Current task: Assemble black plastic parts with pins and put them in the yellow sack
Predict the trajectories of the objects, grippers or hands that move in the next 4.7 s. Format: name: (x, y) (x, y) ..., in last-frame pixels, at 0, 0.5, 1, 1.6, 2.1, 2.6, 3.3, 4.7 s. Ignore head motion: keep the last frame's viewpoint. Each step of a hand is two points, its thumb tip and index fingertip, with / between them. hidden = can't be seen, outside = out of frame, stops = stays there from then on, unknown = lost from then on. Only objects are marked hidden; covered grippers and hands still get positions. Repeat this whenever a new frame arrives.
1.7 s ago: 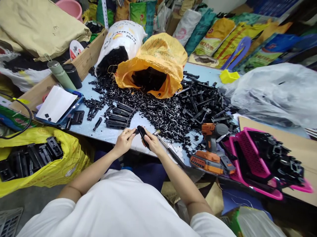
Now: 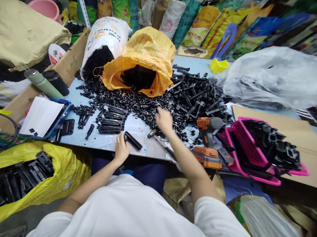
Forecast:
black plastic housing: (133, 140) (130, 143) (131, 143) (132, 141) (131, 142) (131, 142) (131, 142) (131, 153)
left hand: (126, 139)/(125, 130) (129, 142)/(131, 140) (137, 148)/(137, 140) (140, 142)/(140, 135) (134, 123)/(131, 125) (120, 135)/(118, 139) (122, 138)/(119, 134) (130, 151)/(125, 150)
right hand: (156, 115)/(157, 111) (160, 121)/(162, 120) (140, 152)/(142, 148) (141, 147)/(143, 145) (147, 121)/(147, 120) (146, 127)/(145, 124) (140, 142)/(140, 143) (142, 155)/(150, 154)

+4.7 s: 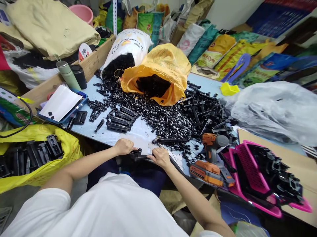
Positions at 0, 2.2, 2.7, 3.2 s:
orange cordless drill: (213, 149) (128, 99) (123, 102) hidden
bunch of assembled black plastic parts: (121, 120) (118, 127) (118, 127) (115, 127)
left hand: (137, 150)/(131, 149) (136, 125)/(133, 116) (136, 125)/(134, 117) (128, 138)/(126, 127)
right hand: (147, 157)/(154, 158) (125, 104)/(126, 102) (122, 108)/(124, 108) unknown

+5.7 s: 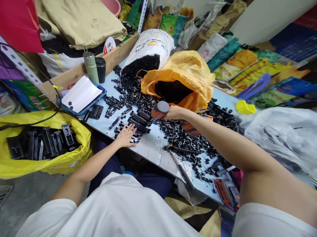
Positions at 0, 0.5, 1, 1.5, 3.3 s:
orange cordless drill: (168, 114) (164, 118) (158, 122) (153, 126) (235, 167)
bunch of assembled black plastic parts: (136, 124) (134, 124) (132, 126) (129, 127) (137, 125)
left hand: (137, 144)/(137, 128) (136, 144)/(136, 128) (136, 144)/(136, 128) (136, 144)/(135, 129) (132, 139)/(128, 136)

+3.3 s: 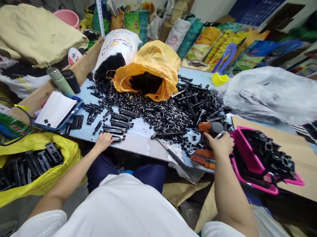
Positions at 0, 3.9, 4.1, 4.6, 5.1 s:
orange cordless drill: (212, 137) hidden hidden (206, 132) (206, 132)
yellow woven sack: (35, 166) (43, 167) (43, 168) (38, 165) (38, 165)
right hand: (206, 133)/(221, 132) (54, 143)/(52, 130) (60, 149)/(53, 139) (119, 161)/(119, 162) (114, 152)/(113, 153)

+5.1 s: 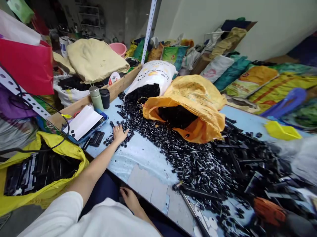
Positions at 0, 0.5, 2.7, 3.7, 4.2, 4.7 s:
orange woven sack: (187, 107) (187, 107) (198, 112) (204, 117) (204, 117) (211, 106)
left hand: (128, 129)/(121, 125) (124, 151)/(120, 142) (122, 165)/(119, 155) (121, 165)/(118, 155) (140, 157)/(137, 145) (188, 125)/(190, 114)
right hand: (121, 190)/(119, 189) (121, 207)/(119, 204) (164, 132)/(169, 128) (153, 200)/(157, 193) (156, 202)/(157, 194) unknown

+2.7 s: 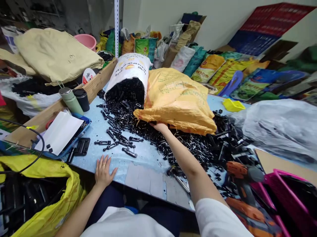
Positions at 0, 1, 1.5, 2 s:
orange woven sack: (177, 101) (183, 104) (183, 104) (187, 93)
left hand: (116, 168)/(112, 158) (115, 169)/(110, 159) (134, 156)/(127, 144) (170, 114)/(171, 103)
right hand: (151, 124)/(155, 120) (153, 191)/(155, 184) (156, 193)/(156, 185) unknown

